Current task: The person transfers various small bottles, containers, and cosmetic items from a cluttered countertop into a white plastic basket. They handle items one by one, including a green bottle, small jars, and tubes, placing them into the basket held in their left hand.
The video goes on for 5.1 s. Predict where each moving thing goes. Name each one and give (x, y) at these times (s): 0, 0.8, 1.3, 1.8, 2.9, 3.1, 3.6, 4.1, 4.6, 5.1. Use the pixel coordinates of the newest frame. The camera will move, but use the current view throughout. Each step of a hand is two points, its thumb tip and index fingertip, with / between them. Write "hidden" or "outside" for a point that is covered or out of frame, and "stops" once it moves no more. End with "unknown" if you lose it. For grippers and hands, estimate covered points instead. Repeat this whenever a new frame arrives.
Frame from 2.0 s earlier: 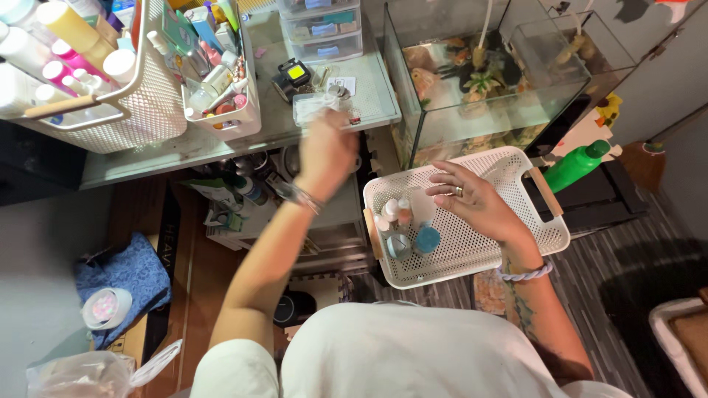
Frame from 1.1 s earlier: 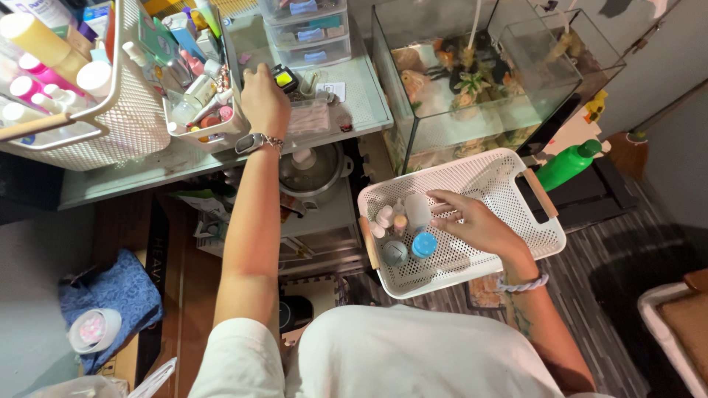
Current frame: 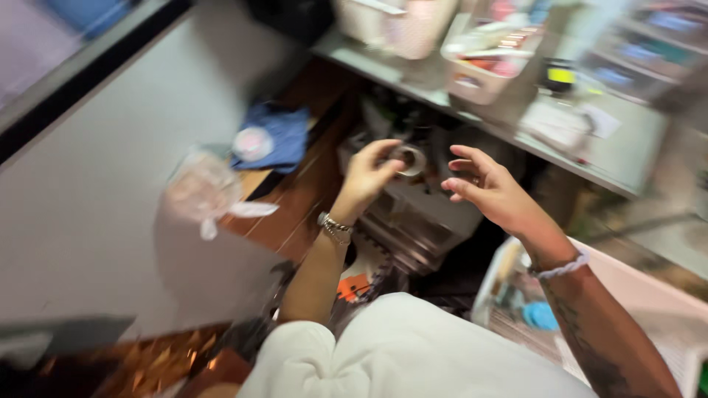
small roll of tape: (407, 160) (234, 151) (252, 158) stops
clear plastic box with white contents: (555, 124) (555, 124) (555, 124) (566, 128) (616, 147) stops
narrow white cosmetics bin: (492, 50) (492, 50) (492, 50) (492, 50) (492, 50) (492, 50) (483, 44) (472, 65) (465, 113) (473, 68)
left hand: (401, 163)/(399, 141) (229, 148)/(222, 155) (401, 137)/(399, 124) (595, 156)/(578, 110) (558, 104)/(494, 82) (505, 93)/(460, 60) (497, 98)/(460, 73) (476, 128)/(436, 104) (457, 177)/(422, 155) (478, 136)/(437, 103)
right hand: (453, 182)/(450, 153) (367, 195)/(359, 171) (483, 181)/(481, 152) (670, 283)/(670, 248) (684, 261)/(685, 228) (655, 247)/(652, 215) (641, 246)/(635, 215) (588, 225)/(581, 198) (495, 137)/(478, 137) (488, 122)/(482, 110)

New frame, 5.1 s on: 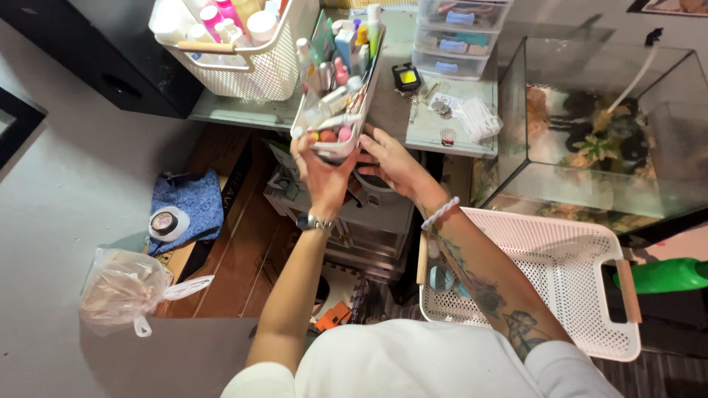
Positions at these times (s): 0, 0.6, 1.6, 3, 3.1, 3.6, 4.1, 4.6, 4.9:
narrow white cosmetics bin: (337, 91) (356, 53) (367, 74) stops
small jar with blue lid: (464, 290) (464, 290) (464, 290) (498, 303) (500, 306) (483, 302) (481, 316) (477, 321) (478, 306)
small clear bottle with white cap: (472, 242) (472, 242) (472, 242) (501, 281) (488, 285) hidden hidden hidden (458, 301)
left hand: (357, 151)/(309, 133) (376, 110)/(330, 79) (445, 141)/(456, 113) (499, 275)/(507, 268) (495, 284)/(503, 277) (478, 282)/(488, 280) (458, 321)/(470, 313) (477, 312)/(485, 303) (421, 130)/(424, 120)
right hand: (362, 136)/(358, 125) (415, 129)/(412, 114) (575, 233)/(581, 199) (507, 317)/(516, 307) (508, 318)/(515, 305) (495, 318)/(499, 298) (494, 332)/(497, 314) (490, 328)/(489, 299) (510, 248)/(501, 215)

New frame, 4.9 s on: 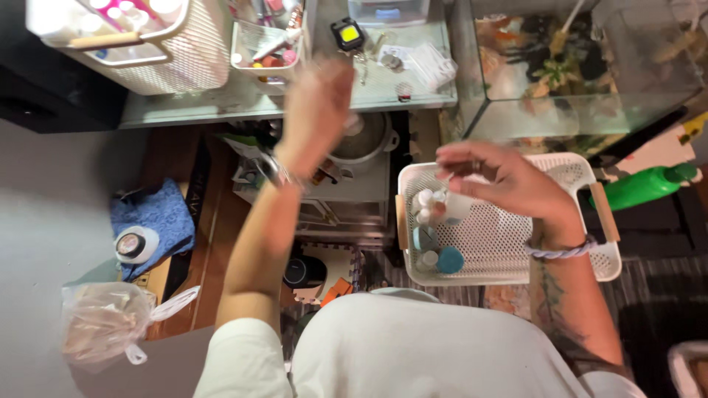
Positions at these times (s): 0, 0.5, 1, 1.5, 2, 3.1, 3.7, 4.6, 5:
unicorn-shaped pouch: hidden hidden hidden hidden (335, 8) (448, 51) (690, 194) (555, 186) (542, 171)
green Balea patches packet: hidden hidden hidden outside hidden outside (552, 172) (549, 171) (533, 162)
left hand: (345, 87)/(345, 75) outside outside outside outside outside (546, 156)/(549, 136) (531, 174)/(522, 172) (520, 179)/(529, 174)
right hand: (454, 192)/(441, 160) (414, 165)/(403, 129) (419, 152)/(410, 117) (429, 154)/(422, 119) (359, 43)/outside (460, 57)/(463, 42) outside (560, 190)/(563, 188) (529, 188)/(540, 187)

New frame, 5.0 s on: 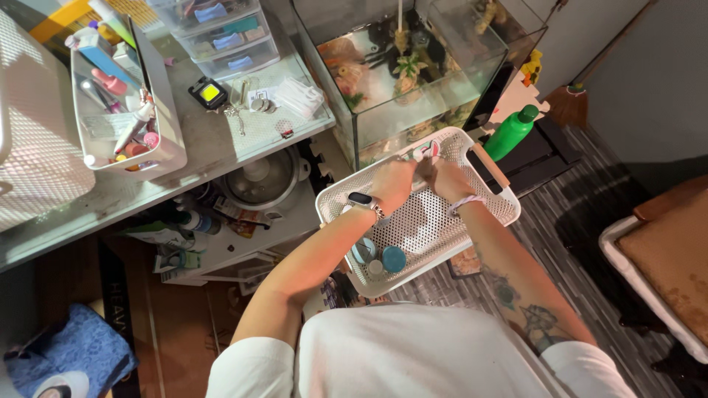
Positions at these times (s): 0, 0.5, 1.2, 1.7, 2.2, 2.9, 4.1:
unicorn-shaped pouch: (426, 158) (420, 158) hidden hidden hidden hidden (396, 170)
green Balea patches packet: (409, 158) (389, 169) (326, 205) stops
clear spray bottle with pink liquid: hidden hidden hidden hidden (57, 70) (353, 175) (322, 210)
left hand: (407, 175)/(412, 168) (402, 175)/(407, 165) (167, 144)/(170, 137) (84, 78)/(76, 84) (20, 38)/(16, 49) (357, 145)/(349, 134) (318, 211)/(315, 196)
right hand: (422, 177)/(432, 172) (423, 176)/(422, 178) (251, 154)/(227, 126) (275, 145)/(255, 118) (301, 143)/(285, 114) (363, 175)/(353, 160) (328, 211)/(322, 199)

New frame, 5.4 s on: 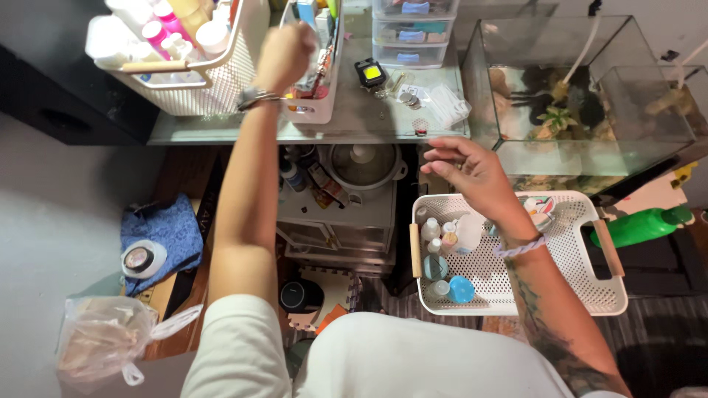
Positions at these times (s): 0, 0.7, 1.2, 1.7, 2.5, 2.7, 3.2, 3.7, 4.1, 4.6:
small cosmetic bottle with silver cap: hidden (474, 189) (459, 212) (426, 188) (436, 213) (438, 219) hidden hidden hidden hidden
slim white cosmetic tube: hidden hidden (442, 202) (416, 180) hidden hidden hidden hidden hidden hidden
small white sachet: hidden hidden hidden hidden hidden hidden (517, 176) (520, 199) (459, 209) (455, 215)
left hand: (309, 32)/(307, 46) (461, 191)/(473, 171) (445, 209)/(453, 195) (416, 188)/(424, 174) (283, 65)/(280, 59) (282, 46)/(285, 41) (509, 184)/(513, 152) (505, 208)/(501, 197) (446, 208)/(451, 202) (433, 210)/(437, 203)
right hand: (436, 165)/(430, 144) (475, 205)/(467, 190) (460, 221)/(455, 209) (436, 189)/(429, 179) (424, 164)/(417, 145) (449, 158)/(444, 139) (514, 195)/(514, 185) (531, 214)/(529, 205) (474, 212)/(470, 206) (463, 216)/(463, 213)

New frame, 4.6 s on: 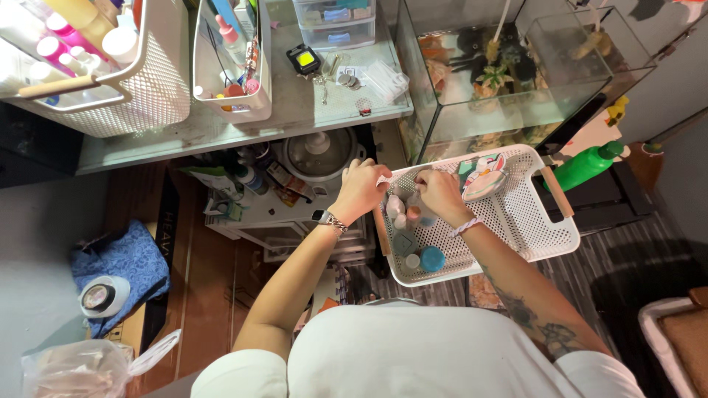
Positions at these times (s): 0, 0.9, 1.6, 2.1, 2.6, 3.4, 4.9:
translucent white plastic container: (427, 211) (427, 211) (427, 211) (430, 202) (429, 203) (429, 194) (425, 197)
left hand: (386, 185)/(388, 177) (376, 186)/(378, 178) (379, 187)/(380, 180) (385, 191)/(388, 183) (389, 192)/(392, 183) (411, 217)/(408, 201) (256, 96)/(251, 85)
right hand: (417, 186)/(417, 183) (413, 179)/(411, 176) (425, 170)/(425, 167) (430, 183)/(435, 172) (434, 198)/(436, 193) (436, 188)/(438, 184) (385, 151)/(380, 149)

